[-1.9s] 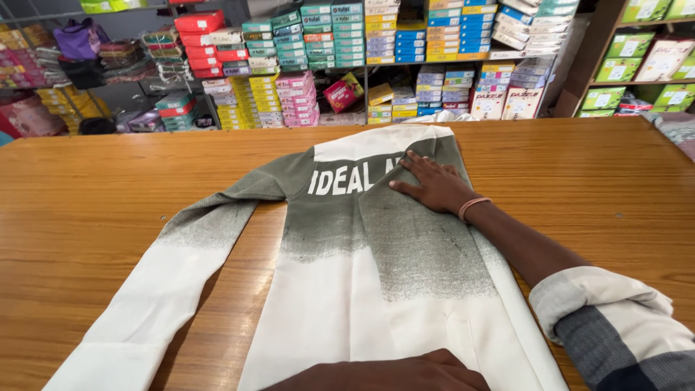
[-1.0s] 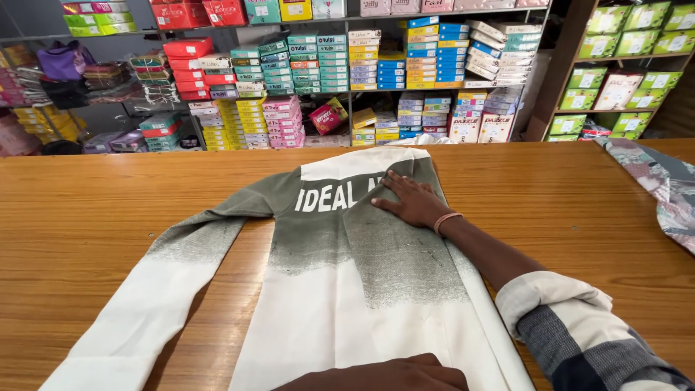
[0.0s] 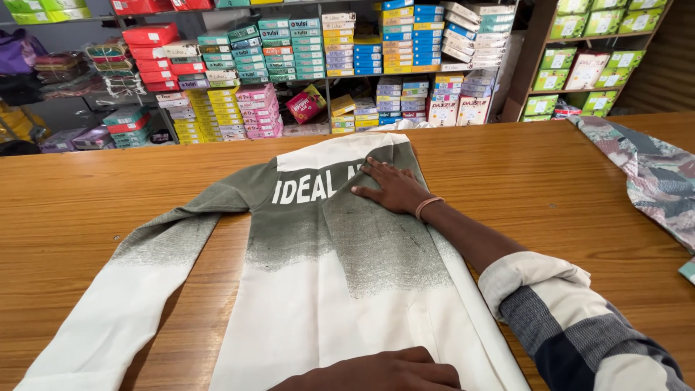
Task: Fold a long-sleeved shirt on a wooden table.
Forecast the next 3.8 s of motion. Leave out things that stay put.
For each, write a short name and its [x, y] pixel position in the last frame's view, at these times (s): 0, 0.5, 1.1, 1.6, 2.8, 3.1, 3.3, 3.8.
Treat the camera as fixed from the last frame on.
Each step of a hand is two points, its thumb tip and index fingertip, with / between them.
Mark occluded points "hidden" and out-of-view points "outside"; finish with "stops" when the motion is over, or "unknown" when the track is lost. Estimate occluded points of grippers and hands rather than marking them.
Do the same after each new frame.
white and olive green long-sleeved shirt: [331, 269] [331, 269] [331, 269] [331, 269] [335, 265] [335, 264] [332, 265] [354, 274]
left hand: outside outside outside outside/[453, 387] [161, 251]/[129, 238] [88, 229]/[79, 221] [163, 175]/[148, 151] [279, 217]/[293, 176]
right hand: [355, 192]/[365, 168] [353, 191]/[362, 167] [350, 193]/[359, 168] [351, 194]/[359, 170] [353, 189]/[359, 171] [354, 189]/[361, 170] [355, 184]/[364, 167] [323, 165]/[302, 172]

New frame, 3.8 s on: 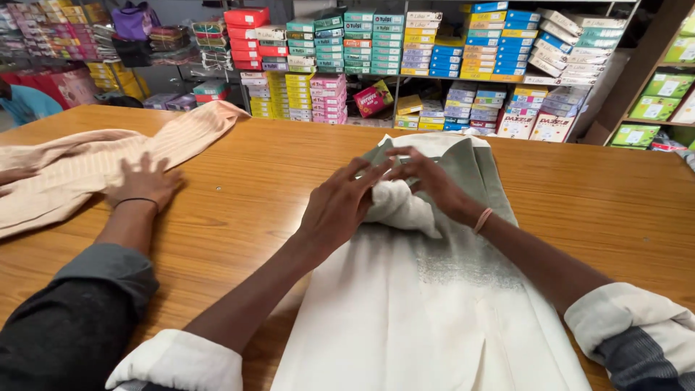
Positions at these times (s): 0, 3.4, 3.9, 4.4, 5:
white and olive green long-sleeved shirt: [418, 266] [458, 280] [461, 290] [442, 289] [441, 283]
left hand: [367, 196]/[390, 160] outside outside [247, 223]/[256, 213] [139, 244]/[143, 249]

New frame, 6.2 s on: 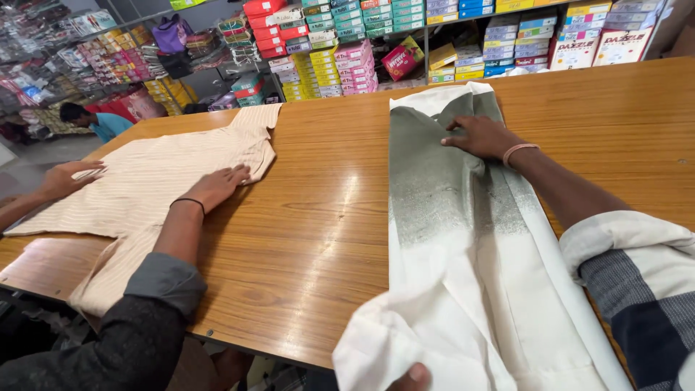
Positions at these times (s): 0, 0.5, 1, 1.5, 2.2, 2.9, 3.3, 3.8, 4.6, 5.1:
white and olive green long-sleeved shirt: [465, 239] [464, 240] [467, 244] [451, 200] stops
left hand: [239, 180]/[249, 166] [181, 201]/[170, 189] [413, 379]/[432, 355] [440, 238]/[444, 199] [451, 258]/[457, 213] [488, 301]/[509, 242] [482, 314]/[497, 259] [458, 259]/[459, 214] [191, 193]/[204, 182] [464, 254]/[471, 207]
right hand: [443, 142]/[450, 130] [445, 137]/[457, 133] [441, 145]/[453, 127] [445, 136]/[456, 132] [445, 143]/[446, 119] [434, 141]/[447, 139] [434, 150]/[441, 124] [433, 151]/[438, 123] [435, 147]/[440, 122] [432, 154]/[435, 127]

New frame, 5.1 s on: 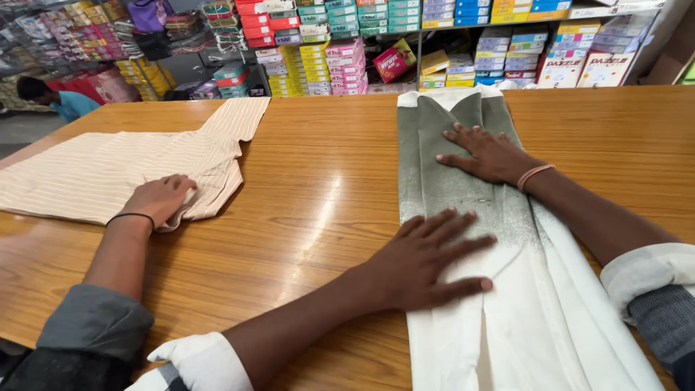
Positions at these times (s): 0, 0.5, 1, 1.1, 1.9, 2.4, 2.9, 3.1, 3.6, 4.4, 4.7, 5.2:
left hand: [485, 292]/[491, 234] [529, 390]/[564, 333] [516, 343]/[537, 307] [495, 312]/[509, 255] [483, 301]/[488, 246] [481, 302]/[486, 247] [481, 302]/[486, 248] [480, 302]/[486, 247] [478, 303]/[483, 249] [455, 275]/[464, 221] [451, 273]/[465, 226] [449, 273]/[466, 235]
right hand: [440, 164]/[444, 134] [444, 164]/[447, 135] [441, 161]/[443, 133] [440, 160]/[444, 132] [438, 158]/[443, 131] [437, 158]/[442, 132] [437, 158]/[443, 131] [437, 159]/[442, 131] [437, 158]/[443, 133] [503, 279]/[477, 226] outside/[477, 352] outside

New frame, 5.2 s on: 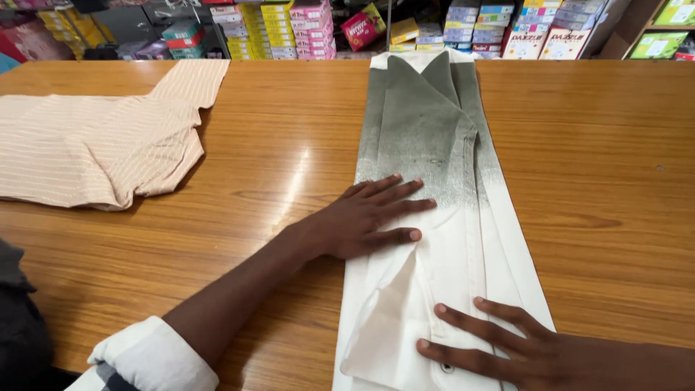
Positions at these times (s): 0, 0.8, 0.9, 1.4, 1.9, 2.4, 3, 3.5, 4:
white and olive green long-sleeved shirt: [434, 212] [434, 212] [434, 212] [445, 217] [454, 177] [456, 198] [453, 180] stops
left hand: [414, 240]/[431, 203] [421, 235]/[427, 216] [423, 240]/[428, 219] [407, 208]/[440, 214] [396, 166]/[399, 157] [411, 208]/[401, 149] [403, 184]/[374, 129] [415, 195]/[400, 135] [431, 221]/[416, 171]
right hand: outside outside/[430, 364] outside/[410, 390] [512, 282]/[515, 280] [632, 196]/[513, 181] [525, 208]/[494, 212] [524, 204]/[536, 182] [517, 220]/[550, 159] [491, 252]/[480, 187]

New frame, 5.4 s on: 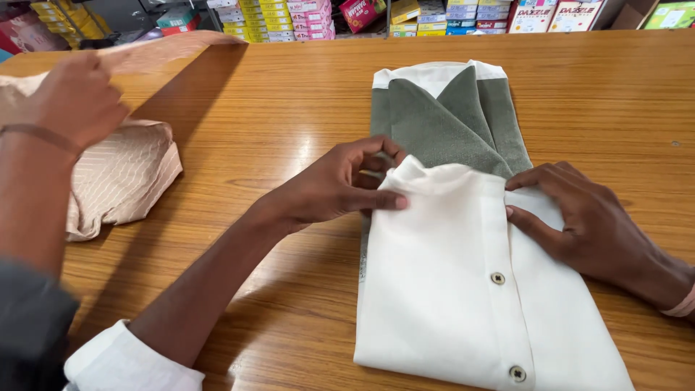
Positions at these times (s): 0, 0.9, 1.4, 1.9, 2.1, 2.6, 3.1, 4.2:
white and olive green long-sleeved shirt: [462, 223] [453, 214] [448, 208] [456, 208] stops
left hand: [406, 208]/[402, 173] [383, 181]/[382, 151] [369, 166]/[371, 158] [444, 250]/[439, 182] [445, 254]/[438, 184] [443, 248]/[438, 186] [433, 232]/[440, 187] [438, 240]/[442, 189]
right hand: [513, 218]/[515, 189] [523, 224]/[527, 191] [481, 276]/[464, 230] [483, 281]/[466, 226] [483, 280]/[471, 207] [483, 269]/[478, 199] [500, 240]/[483, 184] [499, 244]/[483, 183]

